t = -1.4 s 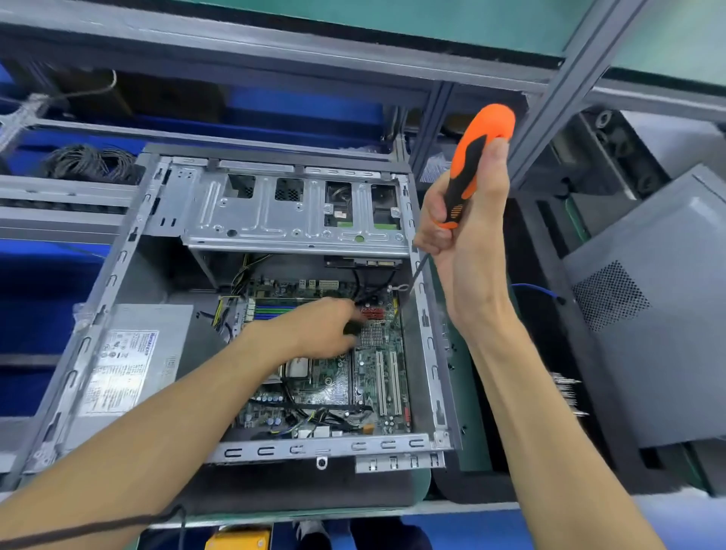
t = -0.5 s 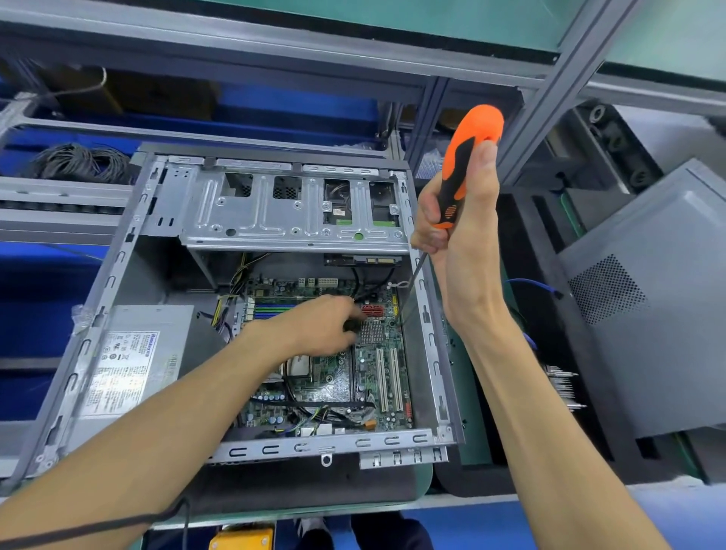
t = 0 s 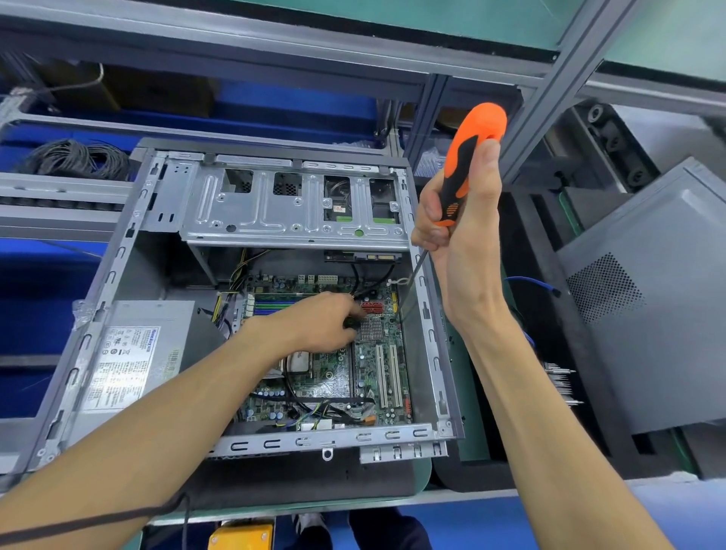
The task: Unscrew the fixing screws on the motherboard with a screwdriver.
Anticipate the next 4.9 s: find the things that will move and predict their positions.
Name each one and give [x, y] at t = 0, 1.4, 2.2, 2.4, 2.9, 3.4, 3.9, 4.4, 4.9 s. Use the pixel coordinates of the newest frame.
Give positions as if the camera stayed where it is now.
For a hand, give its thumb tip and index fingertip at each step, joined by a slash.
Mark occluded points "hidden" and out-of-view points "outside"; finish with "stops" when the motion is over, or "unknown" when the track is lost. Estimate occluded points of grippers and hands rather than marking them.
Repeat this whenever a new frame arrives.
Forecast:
long screwdriver with orange and black handle: [450, 209] [447, 195] [446, 208] [444, 211] [451, 216] [469, 186] [445, 207] [433, 205] [450, 205]
black internal cable: [286, 380] [288, 380] [288, 381] [289, 382] [290, 388] [288, 353] stops
left hand: [356, 330]/[365, 309] [398, 301]/[399, 304] [401, 305]/[397, 302] [399, 308]/[401, 301] [400, 307]/[394, 301] [415, 164]/[428, 158] [529, 147]/[469, 119] [475, 142]/[503, 131] [534, 168]/[514, 137]
right hand: [478, 145]/[453, 217] [467, 123]/[446, 200] [463, 140]/[440, 216] [465, 144]/[428, 222] [474, 117]/[450, 165] [521, 81]/[453, 183] [491, 168]/[419, 180] [410, 234]/[417, 233] [411, 247]/[435, 259]

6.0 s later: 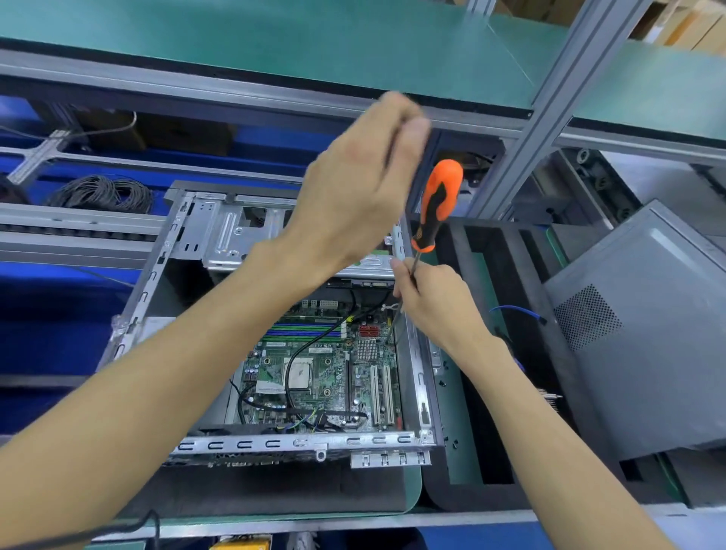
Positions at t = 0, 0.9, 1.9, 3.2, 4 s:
long screwdriver with orange and black handle: [425, 236] [586, 205] [701, 225] [316, 96] [243, 183]
black internal cable: [288, 366] [288, 366] hidden [297, 352] [276, 363]
left hand: [419, 121]/[420, 134] [371, 297]/[357, 313] [488, 301]/[476, 322] [304, 383]/[299, 344] [225, 170]/[232, 154]
right hand: [396, 259]/[407, 292] [498, 215]/[469, 256] [621, 247]/[603, 304] [266, 133]/[263, 200] [228, 213]/[242, 253]

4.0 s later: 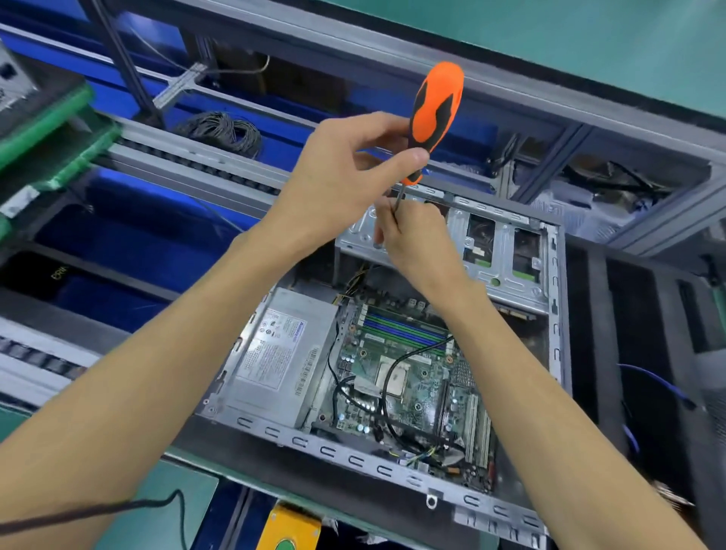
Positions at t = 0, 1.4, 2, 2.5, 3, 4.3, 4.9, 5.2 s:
long screwdriver with orange and black handle: [415, 168] [412, 170] [405, 168] [408, 168] [408, 168] [408, 163] [405, 167] [397, 169]
left hand: [415, 154]/[422, 135] [411, 155]/[419, 133] [404, 148]/[416, 123] [414, 153]/[410, 138] [377, 214]/[361, 226] [364, 342]/[353, 350] [425, 96]/[447, 17] [463, 95]/[433, 67]
right hand: [379, 195]/[380, 241] [379, 195]/[384, 242] [378, 192]/[383, 239] [376, 193]/[380, 242] [378, 191]/[382, 241] [376, 202]/[379, 239] [373, 214]/[377, 225] [375, 223]/[375, 234]

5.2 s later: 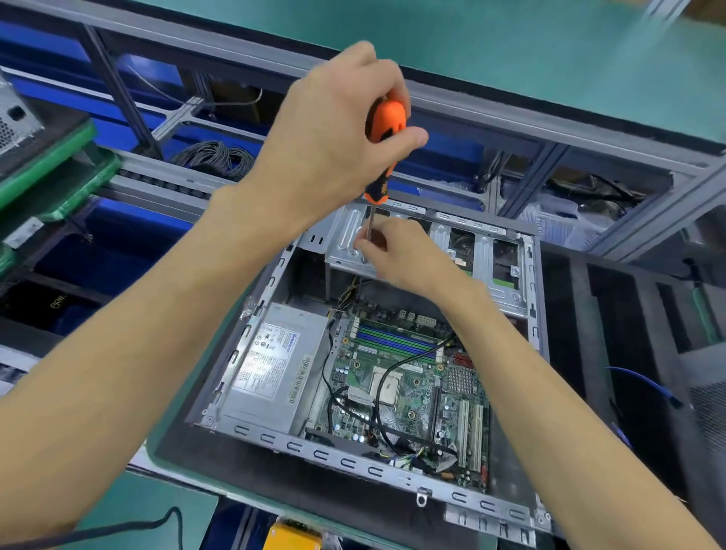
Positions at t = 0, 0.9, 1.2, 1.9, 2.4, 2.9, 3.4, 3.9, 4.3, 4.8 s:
long screwdriver with orange and black handle: [377, 189] [395, 172] [395, 161] [375, 164] [389, 188] [382, 192] [385, 191] [384, 182] [380, 138] [465, 81]
left hand: [425, 126]/[400, 103] [430, 120]/[432, 88] [397, 108]/[425, 90] [392, 120]/[413, 90] [411, 133]/[448, 97] [421, 132]/[434, 98] [429, 136]/[440, 111] [332, 251]/[348, 244] [354, 304]/[350, 293] [348, 307]/[355, 292]
right hand: [361, 239]/[362, 249] [374, 170]/[391, 146] [364, 134]/[375, 139] [334, 173]/[351, 188] [364, 219]/[387, 239] [357, 222]/[385, 246] [356, 232]/[366, 216] [360, 221]/[369, 244] [362, 193]/[374, 219] [412, 139]/[414, 178]

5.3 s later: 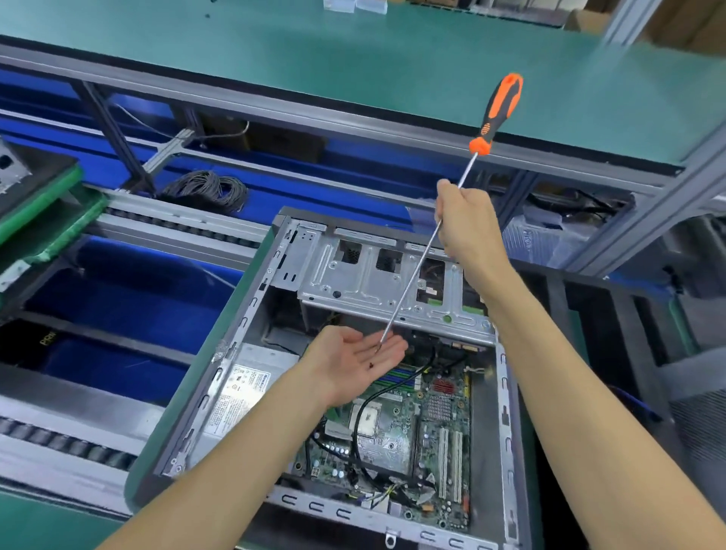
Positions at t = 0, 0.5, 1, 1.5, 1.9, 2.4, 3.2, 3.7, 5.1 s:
long screwdriver with orange and black handle: [482, 142] [645, 262] outside [698, 270] [541, 246] [502, 244] [336, 315] [310, 336] [304, 353]
black internal cable: [361, 411] [361, 411] [361, 411] [361, 411] [362, 414] [375, 416] [372, 447] stops
left hand: [368, 341]/[391, 340] [531, 380]/[559, 388] [574, 410]/[543, 418] [524, 343]/[543, 357] [358, 426]/[351, 408] [349, 424]/[363, 432] [293, 382]/[304, 377] [299, 386]/[307, 375] [280, 382]/[293, 375]
right hand: [441, 185]/[445, 215] [606, 288]/[623, 341] [684, 367]/[719, 422] [624, 296]/[581, 356] [472, 266]/[454, 313] [433, 260]/[416, 300] [292, 362]/[315, 398] [281, 379]/[307, 410] [285, 398]/[312, 413]

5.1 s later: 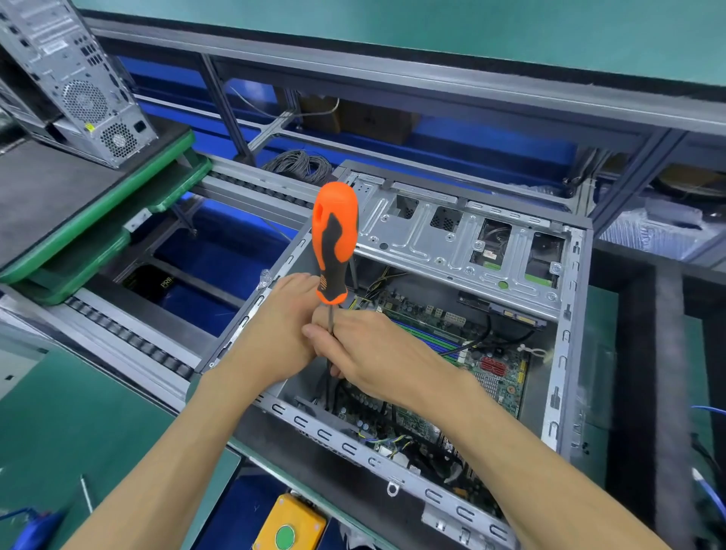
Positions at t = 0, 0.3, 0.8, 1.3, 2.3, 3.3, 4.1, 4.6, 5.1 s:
long screwdriver with orange and black handle: [332, 286] [331, 288] [328, 287] [314, 318] [274, 299] [255, 289] [232, 320] [174, 337] [227, 325]
left hand: [314, 320]/[328, 315] [329, 317]/[329, 315] [284, 195]/[339, 185] [295, 263]/[323, 220] [263, 256]/[290, 208] [181, 240]/[233, 184] [272, 354]/[284, 335] [265, 357]/[274, 367] [272, 349]/[288, 335]
right hand: [308, 324]/[334, 346] [310, 330]/[330, 345] [310, 339]/[323, 361] [294, 341]/[302, 288] [273, 312]/[262, 299] [225, 302]/[211, 258] [200, 249]/[204, 304] [96, 255]/[132, 280] [166, 218]/[200, 242]

